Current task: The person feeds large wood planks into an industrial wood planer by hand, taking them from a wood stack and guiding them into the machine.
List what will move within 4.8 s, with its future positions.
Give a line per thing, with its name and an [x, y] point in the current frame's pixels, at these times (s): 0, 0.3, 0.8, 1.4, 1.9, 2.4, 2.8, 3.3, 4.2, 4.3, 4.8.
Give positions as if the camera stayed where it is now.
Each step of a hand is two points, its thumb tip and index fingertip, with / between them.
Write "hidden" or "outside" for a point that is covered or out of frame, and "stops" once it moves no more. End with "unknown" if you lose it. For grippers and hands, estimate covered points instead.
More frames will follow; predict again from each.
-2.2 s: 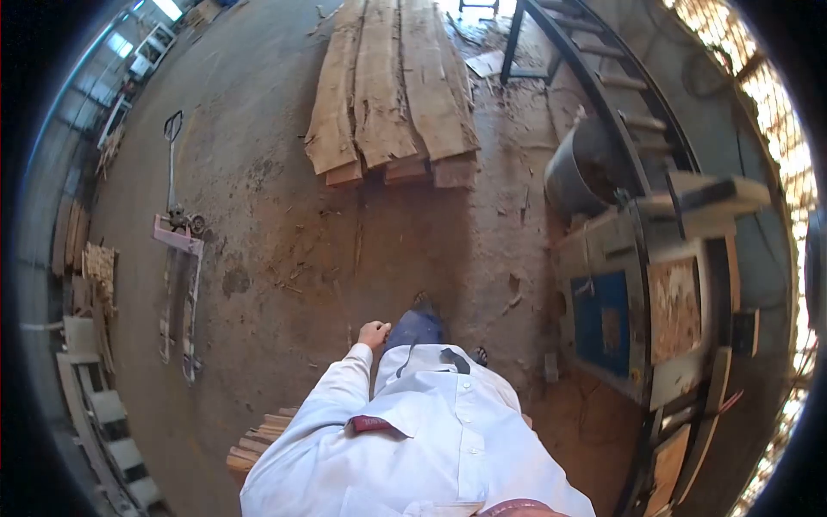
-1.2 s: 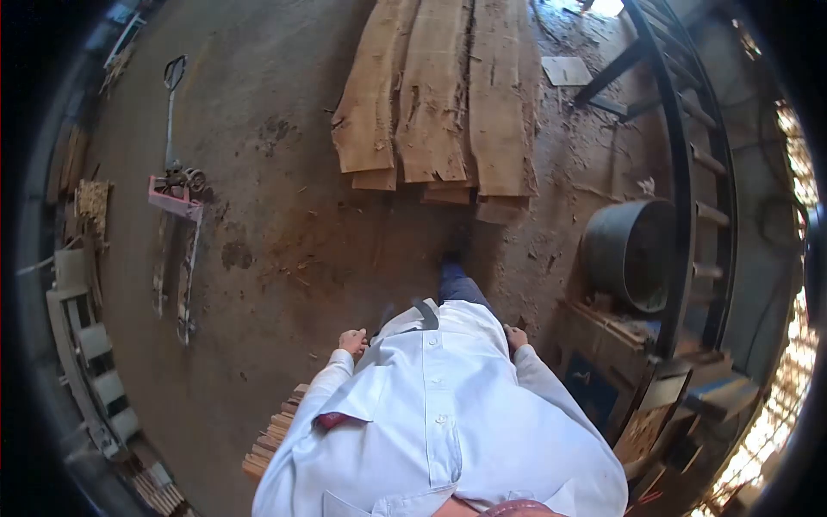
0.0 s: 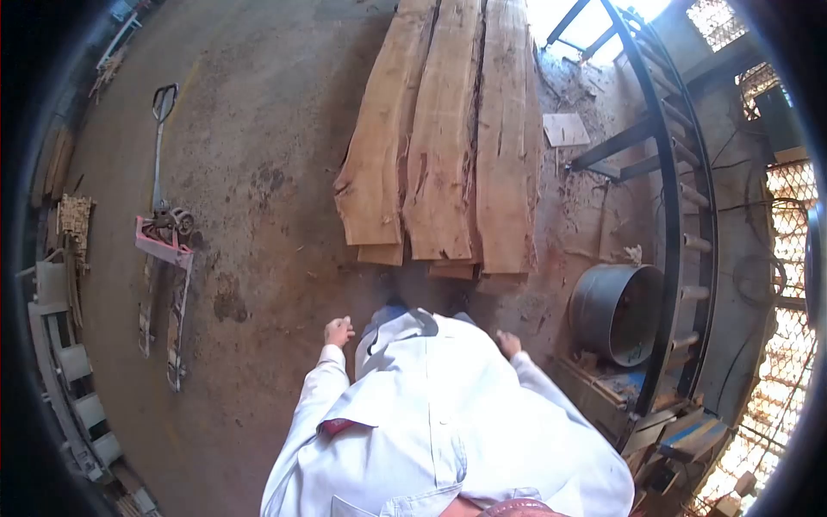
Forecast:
long live-edge wood plank: [389, 110] [389, 110] [389, 110] [389, 110] [389, 110] [371, 166] [375, 158] [328, 82] [260, 42] [254, 40] [273, 29]
left hand: [348, 317]/[351, 325] [335, 322]/[338, 329] [311, 321]/[315, 328] [276, 332]/[281, 339] [289, 263]/[286, 261] [347, 223]/[343, 229] [353, 217]/[352, 224] [278, 185]/[276, 199] [167, 129]/[170, 148] [163, 128]/[164, 152] [160, 117]/[154, 138]
right hand: [495, 337]/[496, 333] [493, 284]/[493, 288] [469, 317]/[469, 323] [429, 285]/[432, 291] [345, 303]/[356, 306] [351, 305]/[362, 298] [362, 299]/[372, 293] [367, 300]/[372, 305] [352, 134]/[362, 142] [351, 94]/[358, 101] outside/[311, 8]

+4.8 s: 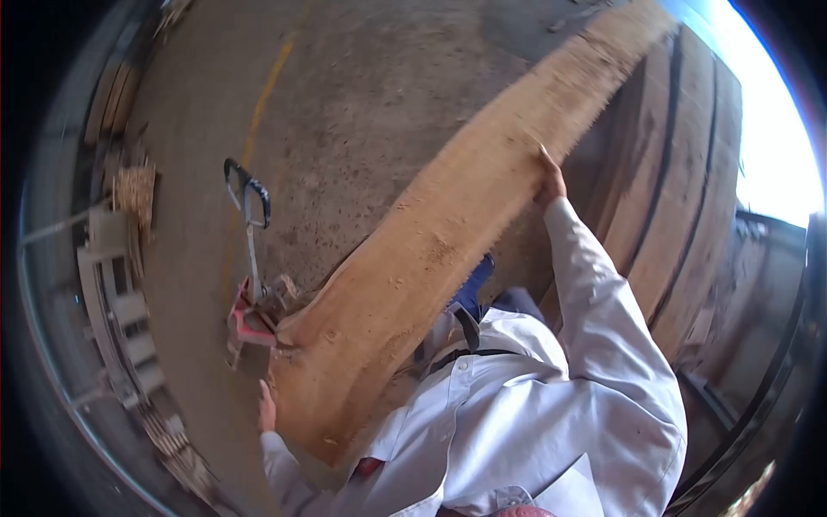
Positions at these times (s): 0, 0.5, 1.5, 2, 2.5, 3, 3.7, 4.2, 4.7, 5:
long live-edge wood plank: [446, 220] [503, 171] [585, 106] [545, 163] [515, 169] [471, 196] [537, 299] [517, 399] [447, 463] [418, 466]
left hand: [264, 385]/[260, 384] [429, 146]/[416, 154] [523, 175]/[520, 193] [514, 158]/[508, 189] [421, 209]/[409, 242] [314, 235]/[302, 264] [313, 283]/[297, 286] [311, 361]/[292, 348] [328, 424]/[310, 405] [358, 459]/[341, 442]
right hand: [544, 147]/[524, 150] [538, 146]/[527, 154] [606, 79]/[595, 84] [590, 63]/[579, 68] [572, 73]/[559, 78] [567, 142]/[548, 133] [556, 354]/[556, 332] [502, 487]/[507, 488] outside outside

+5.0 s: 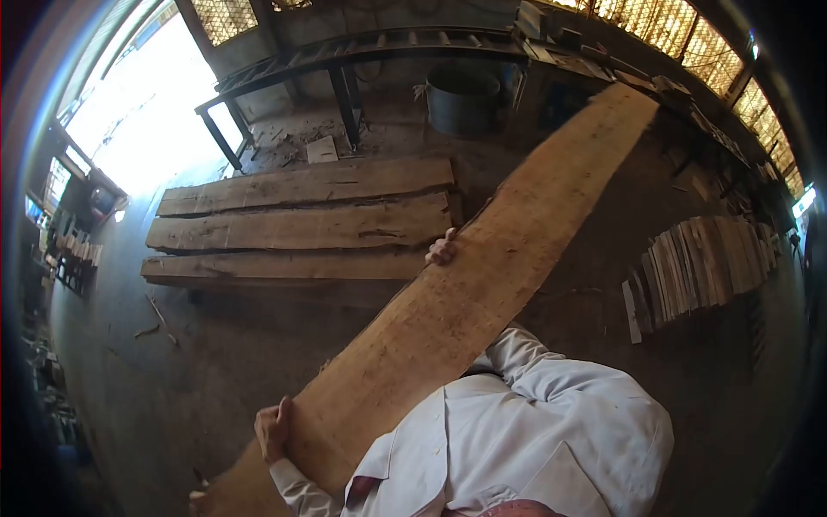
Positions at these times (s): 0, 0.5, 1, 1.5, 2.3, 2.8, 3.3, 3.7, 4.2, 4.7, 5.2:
long live-edge wood plank: [433, 330] [581, 251] [612, 215] [603, 159] [541, 83] [487, 63] [485, 56] [497, 50] [462, 39] [435, 35] [425, 29]
left hand: [288, 401]/[280, 422] [414, 300]/[398, 314] [588, 200]/[571, 207] [601, 141]/[585, 146] [569, 57]/[557, 59] [538, 38]/[527, 41] [510, 28]/[500, 31] [495, 28]/[484, 31] [435, 25]/[426, 30] [394, 20]/[389, 20] [418, 31]/[412, 24]
right hand: [466, 240]/[456, 232] [597, 209]/[594, 197] [624, 191]/[621, 175] [624, 148]/[617, 136] [592, 97]/[583, 95] [567, 81]/[559, 82] [568, 85]/[562, 87] [566, 86]/[564, 88] [506, 57]/[506, 56] [461, 46]/[454, 51] [491, 43]/[488, 47]

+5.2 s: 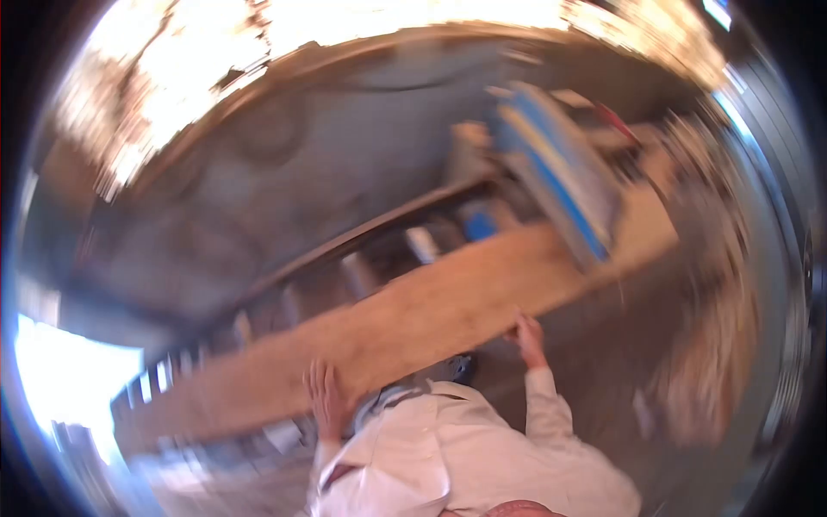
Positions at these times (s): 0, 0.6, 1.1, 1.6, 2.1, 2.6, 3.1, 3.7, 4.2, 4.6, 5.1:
long live-edge wood plank: [362, 343] [236, 385] [307, 345] [390, 323] [431, 312] [425, 297] [398, 310] [398, 289] [424, 260] [400, 259] [329, 305]
left hand: [366, 393]/[332, 366] [296, 389]/[271, 376] [254, 396]/[235, 382] [411, 343]/[389, 330] [481, 303]/[460, 293] [478, 293]/[462, 284] [472, 295]/[457, 285] [444, 273]/[422, 292] [390, 291]/[367, 308] [324, 320]/[299, 344] [309, 342]/[300, 375]
right hand: [519, 311]/[510, 315] [461, 319]/[455, 322] [400, 348]/[395, 357] [528, 343]/[518, 347] [631, 339]/[621, 340] [641, 279]/[635, 281] [636, 216]/[637, 221] [620, 200]/[623, 203] [608, 205]/[610, 207] [592, 223]/[586, 222] [622, 234]/[616, 234]

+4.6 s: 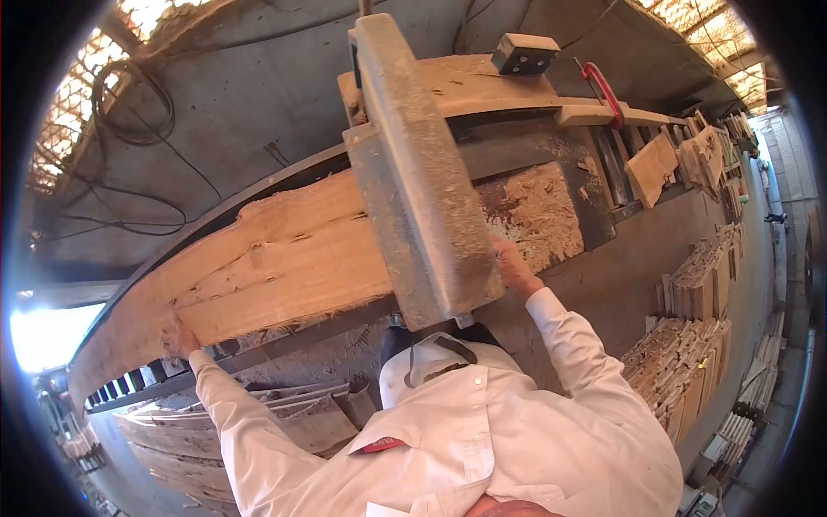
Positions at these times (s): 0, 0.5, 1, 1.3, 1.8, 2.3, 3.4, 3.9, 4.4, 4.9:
long live-edge wood plank: [187, 287] [189, 290] [203, 293] [192, 305] [165, 340] [176, 331] [207, 294] [204, 298] [203, 306] [199, 356]
left hand: [172, 313]/[159, 331] [166, 329]/[165, 355] [280, 302]/[260, 294] [275, 293]/[252, 286] [272, 306]/[246, 310] [277, 299]/[248, 310] [265, 290]/[244, 327] [268, 290]/[248, 330] [271, 294]/[250, 328] [292, 323]/[278, 340]
right hand: [482, 250]/[475, 244] [537, 272]/[530, 267] [608, 238]/[613, 235] [601, 208]/[612, 201] [602, 207]/[612, 198] [603, 206]/[612, 198] [609, 206]/[612, 198] [609, 206]/[611, 199] [607, 206]/[610, 199] [598, 200]/[607, 196]

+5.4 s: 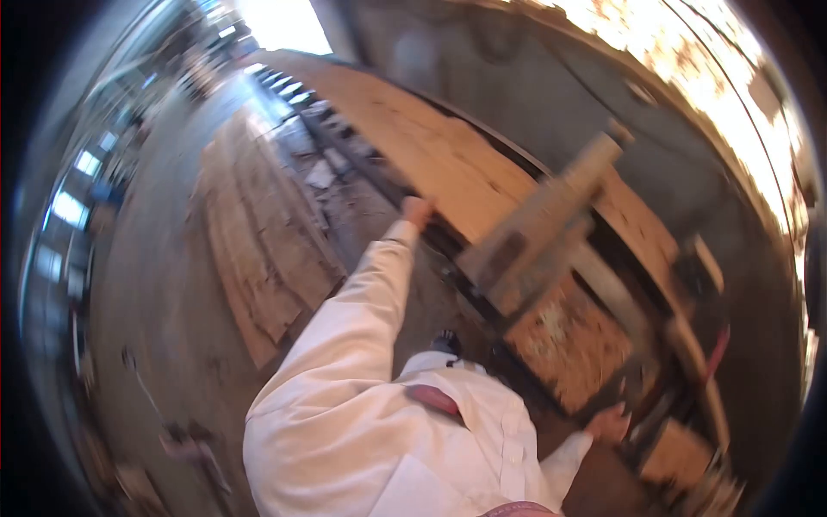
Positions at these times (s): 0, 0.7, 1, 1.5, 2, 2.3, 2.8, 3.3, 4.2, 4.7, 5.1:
long live-edge wood plank: [394, 127] [412, 127] [412, 127] [412, 127] [412, 127] [412, 127] [412, 127] [412, 127] [420, 130] [445, 137] [446, 138]
small wood offcut strips: hidden [584, 311] [584, 311] [584, 311] [596, 321] [606, 280] [609, 293] [447, 339] hidden hidden hidden
left hand: [434, 195]/[431, 207] [465, 234]/[469, 236] [445, 247]/[449, 249] [376, 313]/[381, 319] [379, 358]/[377, 364] [383, 364]/[374, 367] [411, 335]/[405, 336] [446, 335]/[447, 328] [428, 182]/[432, 185] [459, 221]/[462, 223] [430, 200]/[437, 191]
right hand: [625, 405]/[630, 414] [629, 404]/[636, 414] [591, 332]/[598, 330] [577, 309]/[582, 316] [593, 310]/[600, 317] [595, 276]/[612, 277] [605, 304]/[606, 294] [478, 350]/[478, 338] [618, 398]/[628, 402] [621, 396]/[631, 401] [613, 390]/[630, 398]

